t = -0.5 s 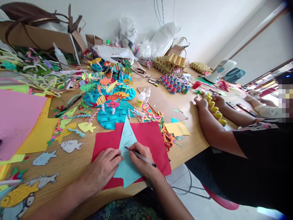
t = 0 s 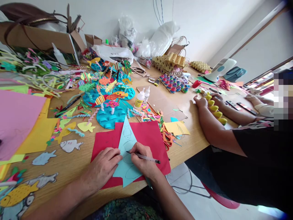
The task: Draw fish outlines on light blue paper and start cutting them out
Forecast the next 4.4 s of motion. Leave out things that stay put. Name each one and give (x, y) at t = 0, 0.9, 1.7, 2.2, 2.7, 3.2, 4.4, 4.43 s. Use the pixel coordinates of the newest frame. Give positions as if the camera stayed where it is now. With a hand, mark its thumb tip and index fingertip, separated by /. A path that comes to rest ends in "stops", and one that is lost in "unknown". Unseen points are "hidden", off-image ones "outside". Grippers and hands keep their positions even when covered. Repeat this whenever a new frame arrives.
right hand: (135, 155)/(131, 155) (131, 151)/(128, 151) (132, 151)/(129, 151) (130, 150)/(127, 151) (135, 155)/(131, 155) (132, 154)/(129, 154) stops

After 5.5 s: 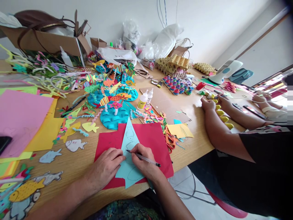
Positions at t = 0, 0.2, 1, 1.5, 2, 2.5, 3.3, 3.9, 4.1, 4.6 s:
clear pen with black cap: (143, 158) (143, 157) (144, 158) (144, 158) (144, 158) (144, 158) (154, 167) (148, 168) stops
left hand: (118, 162)/(126, 159) (118, 162)/(126, 159) (118, 162)/(126, 159) (118, 163)/(126, 160) (118, 164)/(126, 159) (118, 163)/(126, 159) (114, 163)/(125, 161) (118, 172)/(128, 167) (120, 172)/(129, 166) (120, 173)/(130, 167)
right hand: (134, 154)/(131, 155) (134, 154)/(131, 155) (134, 154)/(131, 155) (134, 154)/(130, 155) (134, 154)/(131, 155) (133, 154)/(131, 155) (142, 162)/(140, 162) (137, 162)/(135, 163) (137, 162)/(134, 162) (138, 164)/(136, 164)

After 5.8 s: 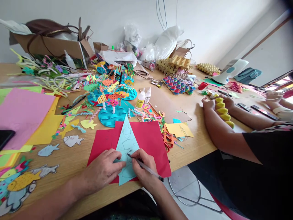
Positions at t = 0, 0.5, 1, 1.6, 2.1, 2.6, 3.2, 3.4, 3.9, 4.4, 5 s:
left hand: (120, 165)/(125, 166) (117, 165)/(126, 166) (116, 164)/(126, 165) stops
right hand: (134, 160)/(132, 160) (133, 159)/(132, 159) (134, 158)/(132, 158) (133, 159)/(130, 158) (133, 159)/(130, 159) (136, 164)/(133, 165) (133, 159)/(131, 160) (133, 160)/(130, 160) (136, 166)/(134, 166) (136, 166)/(134, 166) (133, 162)/(131, 162)

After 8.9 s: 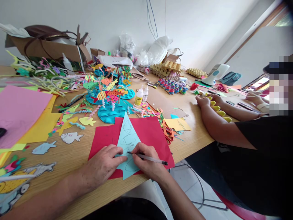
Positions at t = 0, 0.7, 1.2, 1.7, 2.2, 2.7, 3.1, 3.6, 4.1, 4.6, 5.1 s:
clear pen with black cap: (147, 158) (149, 156) (160, 168) (154, 169) (153, 170) (157, 174) (157, 174) (153, 170) (155, 173) (158, 177) (153, 170)
left hand: (115, 159)/(127, 159) (116, 158)/(127, 159) (115, 166)/(125, 166) (120, 176)/(131, 173) (117, 176)/(130, 171) stops
right hand: (135, 156)/(133, 157) (136, 154)/(135, 155) (144, 163)/(144, 165) (141, 166)/(138, 166) (140, 166)/(137, 167) (143, 172)/(142, 174) (144, 174)/(143, 175) (139, 166)/(136, 166) (141, 169)/(139, 170) (144, 175)/(143, 178) (138, 166)/(137, 167)

